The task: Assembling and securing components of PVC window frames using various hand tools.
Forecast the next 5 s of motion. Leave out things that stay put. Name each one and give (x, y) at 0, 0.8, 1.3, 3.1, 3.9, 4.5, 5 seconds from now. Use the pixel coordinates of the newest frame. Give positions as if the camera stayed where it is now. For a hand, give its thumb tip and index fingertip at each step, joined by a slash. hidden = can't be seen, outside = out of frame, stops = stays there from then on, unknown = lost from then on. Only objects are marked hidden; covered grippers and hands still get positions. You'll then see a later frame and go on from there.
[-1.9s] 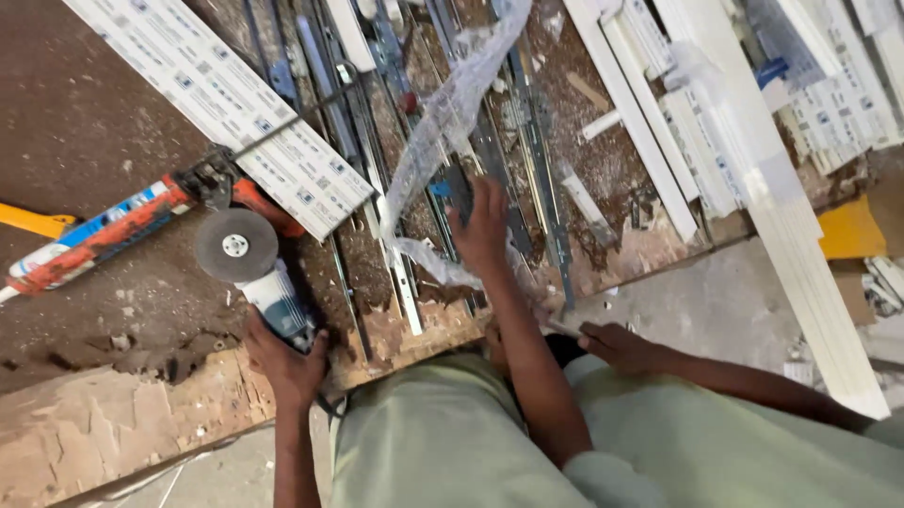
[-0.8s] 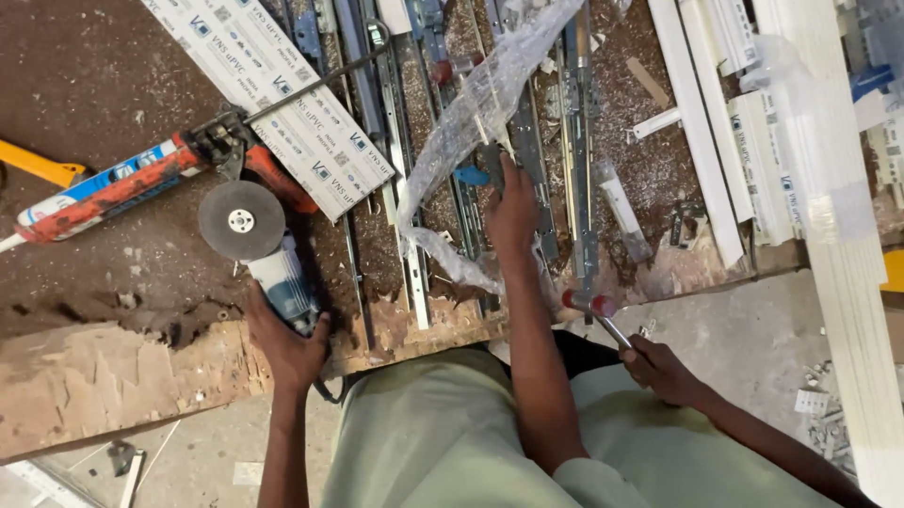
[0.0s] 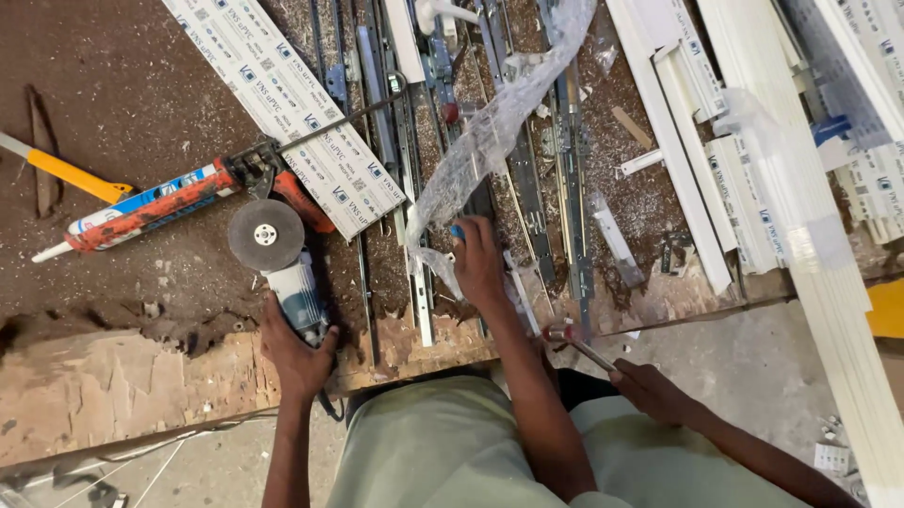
thin white PVC strip: (520, 291) (520, 291) (520, 291) (520, 291) (507, 287) (383, 412) (413, 398)
twisted clear plastic wrap: (477, 148) (477, 148) (477, 148) (477, 148) (461, 173) (412, 202) (432, 209)
left hand: (334, 330)/(266, 295) (335, 327)/(266, 289) (335, 360)/(286, 342) unknown
right hand: (457, 240)/(458, 220) (457, 278)/(464, 255) (455, 278)/(460, 259) (522, 380)/(520, 365) (504, 294)/(508, 281) (411, 413)/(394, 410) (514, 366)/(505, 362)

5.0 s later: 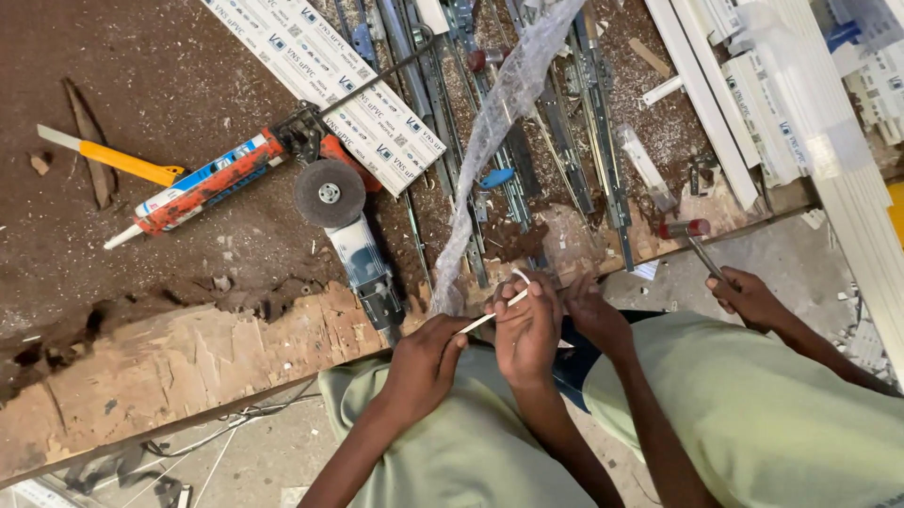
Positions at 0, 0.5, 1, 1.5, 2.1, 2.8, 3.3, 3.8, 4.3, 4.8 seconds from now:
thin white PVC strip: (494, 312) (465, 292) (458, 278) (378, 275) (396, 263) (403, 262) (429, 278) (393, 306) (365, 358) (424, 451)
small metal nail: hidden hidden hidden hidden hidden (481, 344) (498, 359) (497, 365) (483, 367) hidden
left hand: (463, 338)/(469, 325) (438, 326)/(452, 315) (424, 337)/(444, 293) (400, 313)/(391, 282) (410, 309)/(404, 281) (447, 321)/(434, 293) (469, 351)/(461, 299) (467, 360)/(458, 331) (467, 354)/(454, 339) (478, 406)/(463, 399)
right hand: (577, 279)/(568, 275) (597, 269)/(599, 273) (605, 264)/(604, 262) (609, 262)/(610, 265) (662, 227)/(667, 231) (473, 346)/(486, 323) (492, 364)/(499, 351) (484, 355)/(499, 353) (474, 386)/(500, 359) (490, 385)/(510, 365)

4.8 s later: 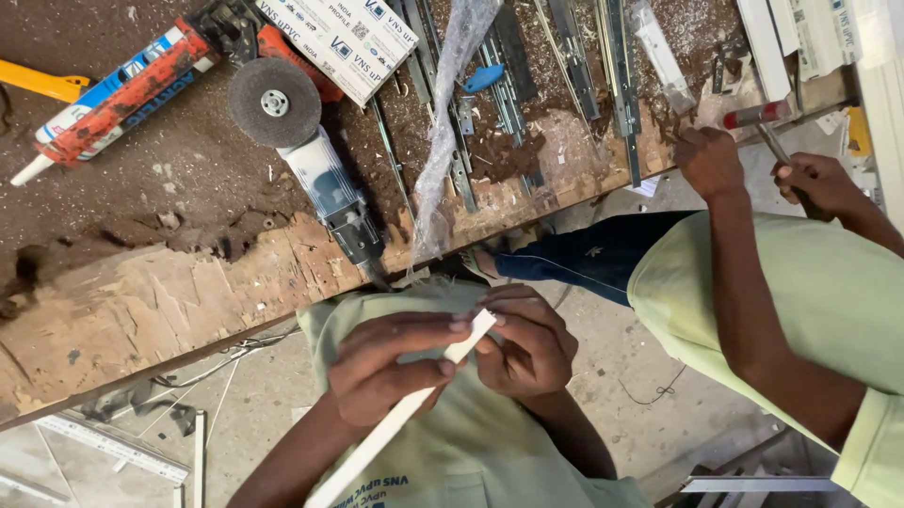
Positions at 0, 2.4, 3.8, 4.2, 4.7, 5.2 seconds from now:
thin white PVC strip: (400, 413) hidden hidden (322, 304) (358, 374) (384, 426)
small metal nail: hidden hidden hidden (491, 301) (476, 333) (483, 356)
right hand: (474, 338)/(497, 314) (792, 178)/(794, 190) (474, 314)/(452, 312) (482, 313)/(480, 299) (470, 339)/(483, 317) (475, 355)/(497, 339)

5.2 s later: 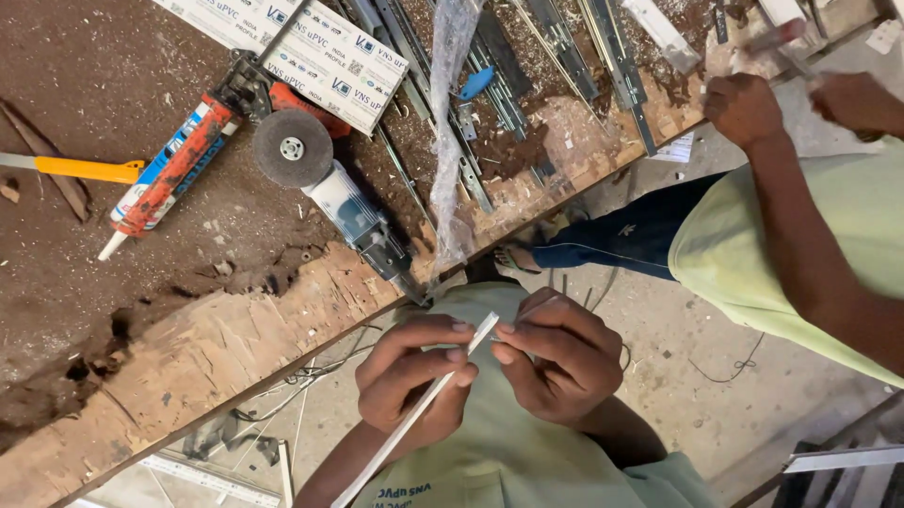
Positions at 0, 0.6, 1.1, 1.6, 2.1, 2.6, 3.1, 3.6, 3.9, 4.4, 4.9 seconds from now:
thin white PVC strip: (412, 416) (450, 441) (439, 418) (464, 433) (457, 412) (476, 401) (475, 389) (443, 386) (429, 367) (405, 361) (420, 357)
small metal nail: (496, 340) (502, 348) (508, 354) hidden hidden hidden hidden hidden hidden hidden hidden
left hand: (478, 366)/(457, 352) (514, 392)/(501, 390) (497, 385)/(480, 370) (525, 385)/(510, 382) (501, 373)/(486, 377) (520, 371)/(501, 370) (497, 366)/(494, 362) (483, 365)/(476, 359) (474, 346)/(468, 338) (474, 316)/(463, 305) (495, 300)/(481, 297)
right hand: (489, 341)/(505, 322) (530, 370)/(525, 356) (501, 345)/(520, 337) (528, 360)/(536, 352) (501, 343)/(518, 337) (525, 344)/(545, 330) (535, 349)/(541, 337) (532, 357)/(536, 336) (516, 346)/(521, 325) (492, 309)/(495, 289) (549, 267)/(540, 251)

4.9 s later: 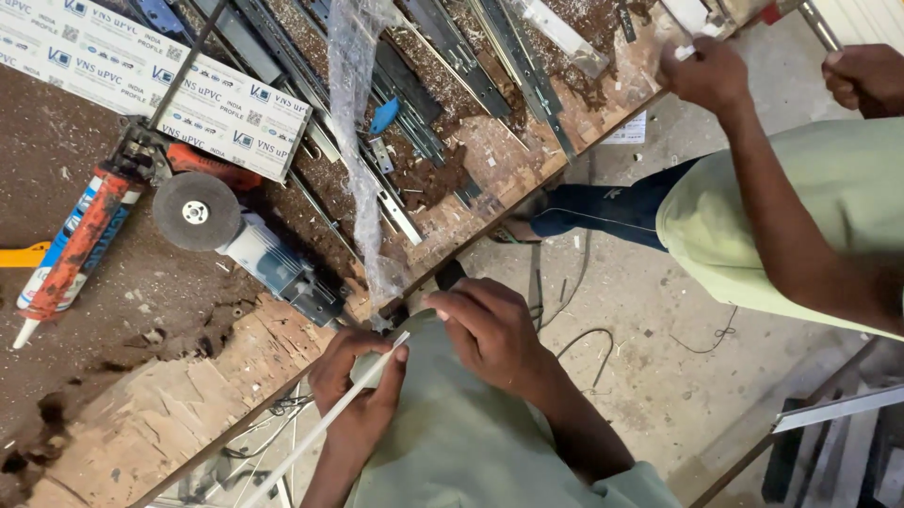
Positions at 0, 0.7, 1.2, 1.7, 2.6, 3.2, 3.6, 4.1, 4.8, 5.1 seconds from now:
thin white PVC strip: (323, 423) (433, 352) (392, 334) (433, 344) (442, 351) (429, 364) (437, 373) (442, 394) (445, 398) (454, 397)
small metal nail: hidden hidden (486, 213) (490, 255) (491, 269) (482, 280) (480, 290) hidden hidden hidden
left hand: (402, 348)/(386, 348) (463, 305)/(462, 290) (443, 282)/(442, 267) (480, 286)/(469, 270) (480, 300)/(469, 287) (471, 309)/(461, 292) (476, 318)/(459, 303) (479, 357)/(458, 339) (483, 359)/(463, 340) (489, 355)/(469, 342)
right hand: (447, 311)/(432, 299) (484, 264)/(466, 258) (492, 228)/(484, 222) (497, 244)/(495, 226) (489, 260)/(494, 241) (479, 272)/(481, 253) (479, 278)/(481, 264) (473, 306)/(481, 288) (482, 312)/(489, 296) (484, 308)/(492, 298)

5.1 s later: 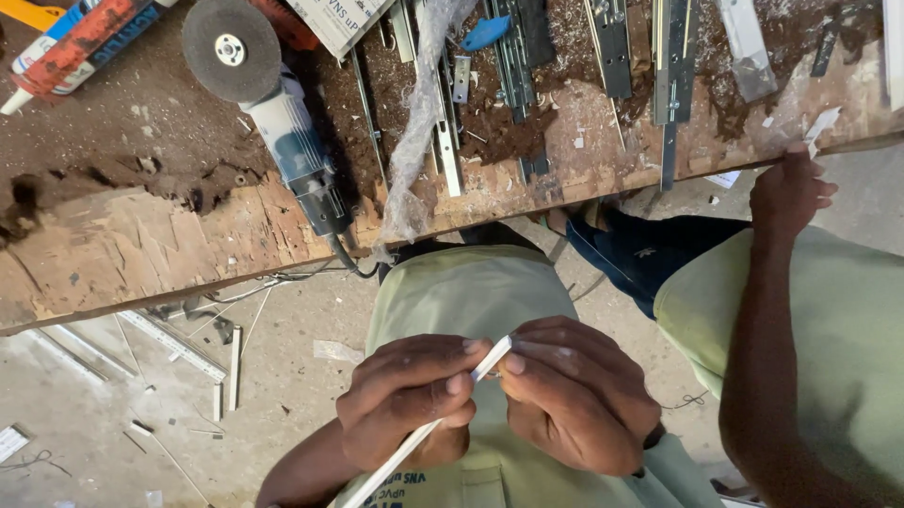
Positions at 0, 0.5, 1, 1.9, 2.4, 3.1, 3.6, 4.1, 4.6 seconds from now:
thin white PVC strip: (418, 435) (409, 431) (411, 433) (438, 466) (445, 440) (440, 338) (478, 324) (596, 263) (633, 352)
small metal nail: hidden hidden hidden hidden hidden (596, 317) (646, 361) hidden hidden
left hand: (479, 400)/(463, 377) (469, 404)/(456, 373) (476, 399)/(464, 371) (489, 414)/(471, 395) (493, 414)/(486, 381) (533, 316)/(524, 300) (542, 317)/(537, 298) unknown
right hand: (499, 345)/(516, 347) (489, 358)/(507, 344) (506, 354)/(519, 348) (505, 367)/(517, 364) (543, 354)/(552, 347) (600, 324)/(616, 318) (623, 359)/(638, 375) (596, 385)/(590, 367) (582, 422)/(585, 418)

